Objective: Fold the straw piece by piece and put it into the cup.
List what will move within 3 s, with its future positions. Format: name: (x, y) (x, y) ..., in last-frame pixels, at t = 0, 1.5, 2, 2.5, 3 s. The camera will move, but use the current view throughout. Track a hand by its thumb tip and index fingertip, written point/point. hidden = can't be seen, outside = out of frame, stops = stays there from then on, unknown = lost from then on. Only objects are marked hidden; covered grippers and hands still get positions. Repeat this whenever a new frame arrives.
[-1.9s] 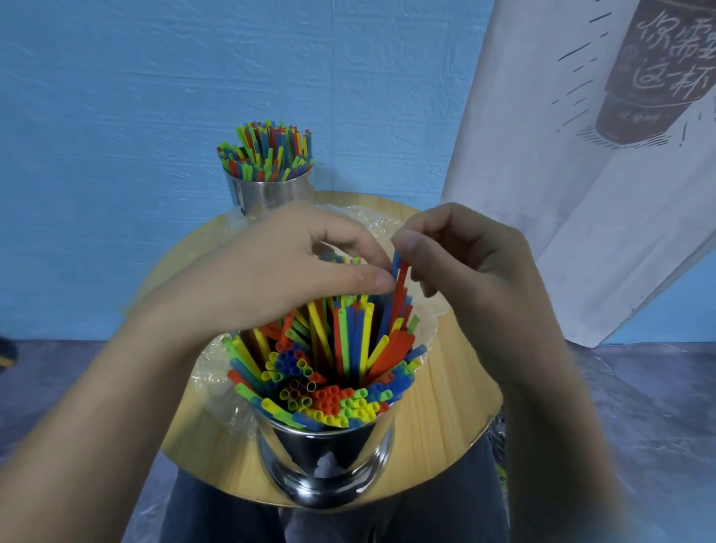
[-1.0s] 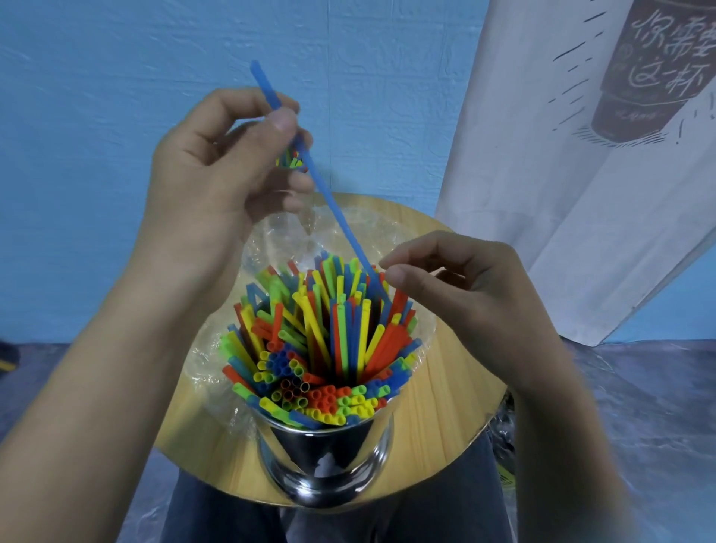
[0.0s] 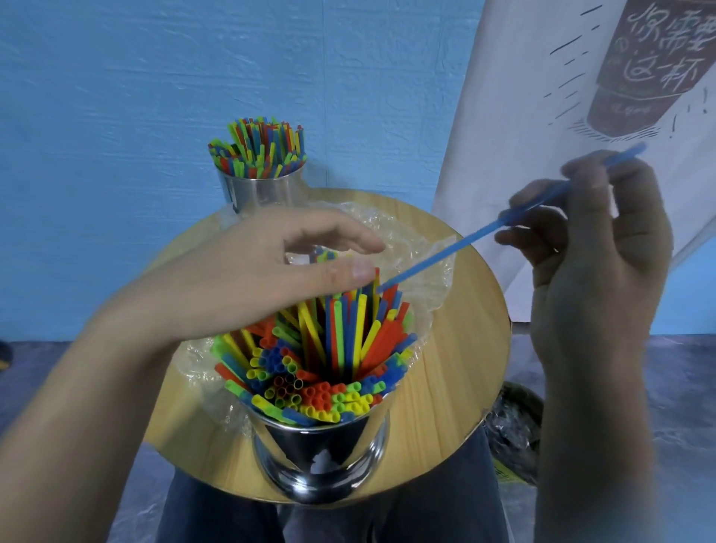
yellow straw: hidden (381, 308) (405, 237) (286, 142) (452, 199)
left hand: (377, 268)/(390, 254) (402, 262)/(397, 265) (385, 231)/(389, 227) (242, 90)/(244, 92) (318, 224)/(311, 233)
right hand: (582, 173)/(563, 181) (399, 299)/(390, 301) (398, 237)/(399, 258) (372, 252)/(364, 249) (510, 189)/(490, 192)

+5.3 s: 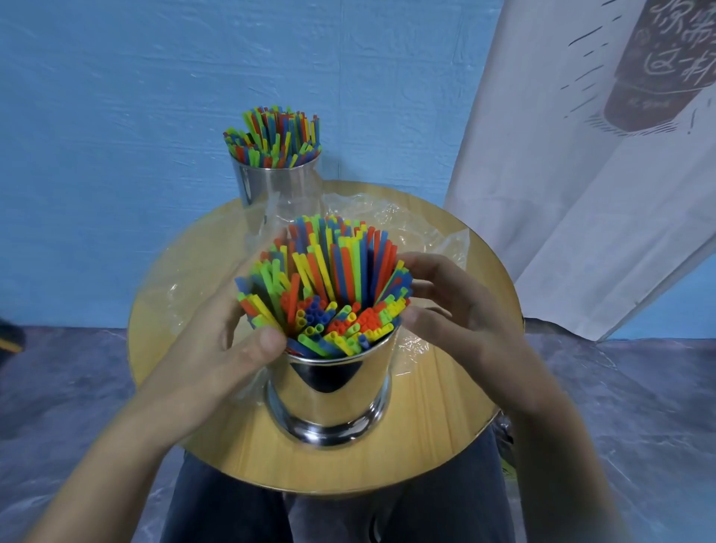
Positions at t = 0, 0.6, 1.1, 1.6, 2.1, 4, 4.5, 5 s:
red straw: hidden hidden (395, 262) (363, 259) (314, 167) hidden hidden hidden
yellow straw: hidden hidden hidden hidden hidden (299, 158) (405, 190) (429, 238)
shiny steel cup: (328, 386) (335, 400) stops
bunch of colorful straws: (324, 291) (330, 299) stops
left hand: (282, 339)/(312, 255) (317, 362)/(294, 207) (323, 260)/(332, 196) (362, 196)/(368, 196) (196, 98)/(203, 112) unknown
right hand: (411, 307)/(390, 264) (393, 271)/(377, 264) (391, 244)/(395, 243) (380, 253)/(380, 259) (421, 229)/(417, 215) (397, 243)/(389, 231) (483, 197)/(464, 189) (455, 197)/(440, 180)

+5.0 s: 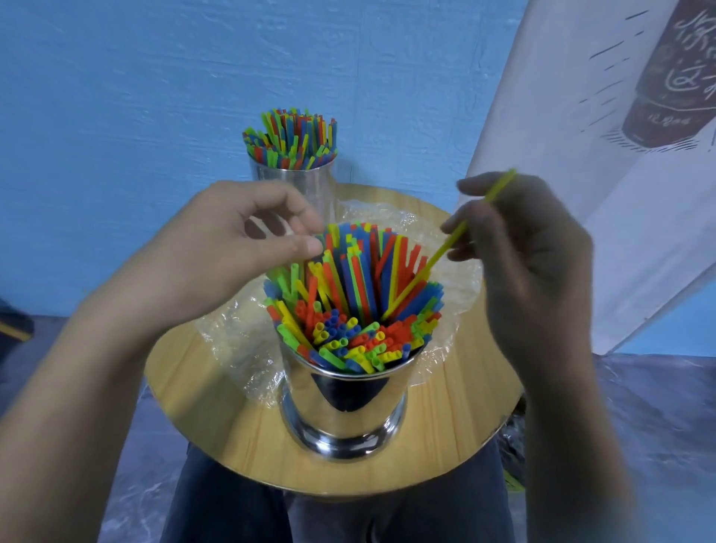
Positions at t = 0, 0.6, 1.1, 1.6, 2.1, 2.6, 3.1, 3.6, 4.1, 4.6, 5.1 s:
shiny steel cup: (343, 402) (343, 402) (333, 373) (342, 383) stops
bunch of colorful straws: (351, 300) (351, 300) (342, 277) (350, 288) (355, 290) (354, 290) (356, 291) (355, 291) (363, 290) (365, 287) (359, 286)
left hand: (326, 245)/(324, 239) (297, 287)/(324, 219) (312, 293)/(318, 230) (285, 265)/(299, 230) (365, 259)/(376, 214) (377, 267)/(375, 249) (370, 267)/(382, 247) (367, 250)/(378, 246) (394, 327)/(372, 297) (393, 307)/(385, 295) (371, 300)/(366, 300)
right hand: (476, 204)/(461, 188) (440, 322)/(417, 227) (387, 337)/(390, 245) (406, 275)/(371, 253) (399, 269)/(377, 250) (393, 268)/(385, 257) (432, 280)/(407, 253) (405, 317)/(395, 271) (398, 311)/(394, 275) (400, 302)/(405, 258) (389, 305)/(395, 289)

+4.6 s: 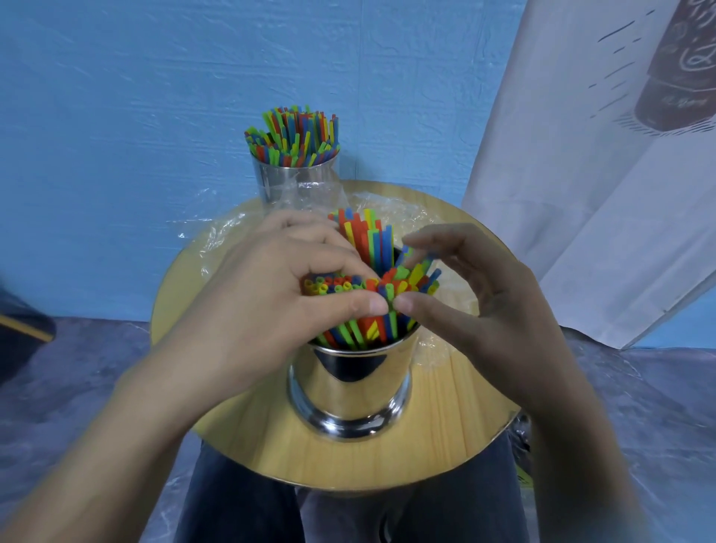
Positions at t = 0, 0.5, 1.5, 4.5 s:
green straw: hidden hidden (361, 219) (446, 236)
left hand: (390, 301)/(384, 290) (369, 295)/(366, 295) (373, 195)/(374, 179) (354, 353)/(359, 292)
right hand: (399, 297)/(405, 252) (389, 299)/(395, 283) (397, 288)/(386, 265) (464, 208)/(488, 169)

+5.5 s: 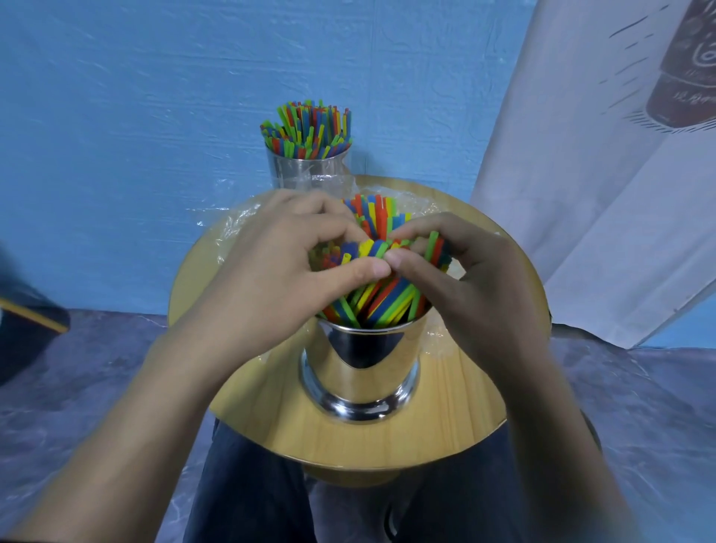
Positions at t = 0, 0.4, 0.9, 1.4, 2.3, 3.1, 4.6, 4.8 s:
bunch of colorful straws: (375, 269) (380, 265) (385, 264) (379, 264) (380, 266) (384, 267) (364, 249) (363, 251)
left hand: (389, 263)/(373, 254) (396, 275)/(372, 250) (408, 279)/(381, 253) (393, 266)/(386, 254) (411, 280)/(386, 228) (408, 259)/(402, 251) (367, 283)/(362, 227) (373, 276)/(360, 223)
right hand: (390, 248)/(393, 239) (425, 267)/(436, 241) (409, 268)/(426, 251) (411, 261)/(410, 255) (428, 267)/(429, 229) (417, 263)/(419, 247) (348, 289)/(371, 193) (349, 282)/(376, 192)

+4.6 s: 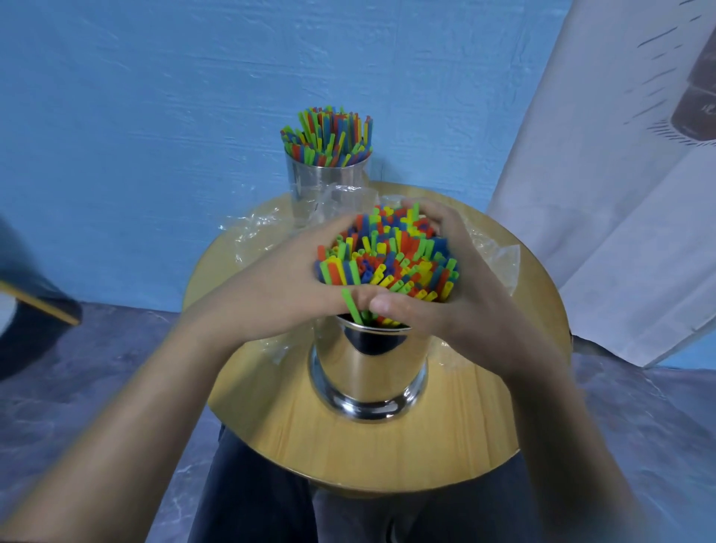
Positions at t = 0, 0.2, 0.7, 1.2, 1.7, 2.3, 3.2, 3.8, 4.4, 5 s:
green straw: hidden hidden hidden hidden hidden hidden hidden hidden (414, 202) (352, 160)
left hand: (390, 301)/(384, 240) (396, 294)/(383, 237) (399, 268)/(389, 232) (399, 263)/(395, 227) (366, 234)/(379, 190) (380, 245)/(377, 187) (396, 237)/(403, 210) (395, 221)/(411, 213) (418, 180)/(408, 192) (286, 107)/(266, 86)
right hand: (371, 308)/(396, 207) (373, 301)/(401, 206) (388, 273)/(413, 202) (399, 261)/(411, 215) (431, 275)/(436, 218) (468, 197)/(434, 208) (419, 226)/(411, 226) (423, 234)/(417, 232) (440, 198)/(442, 191) (442, 210)/(433, 209)

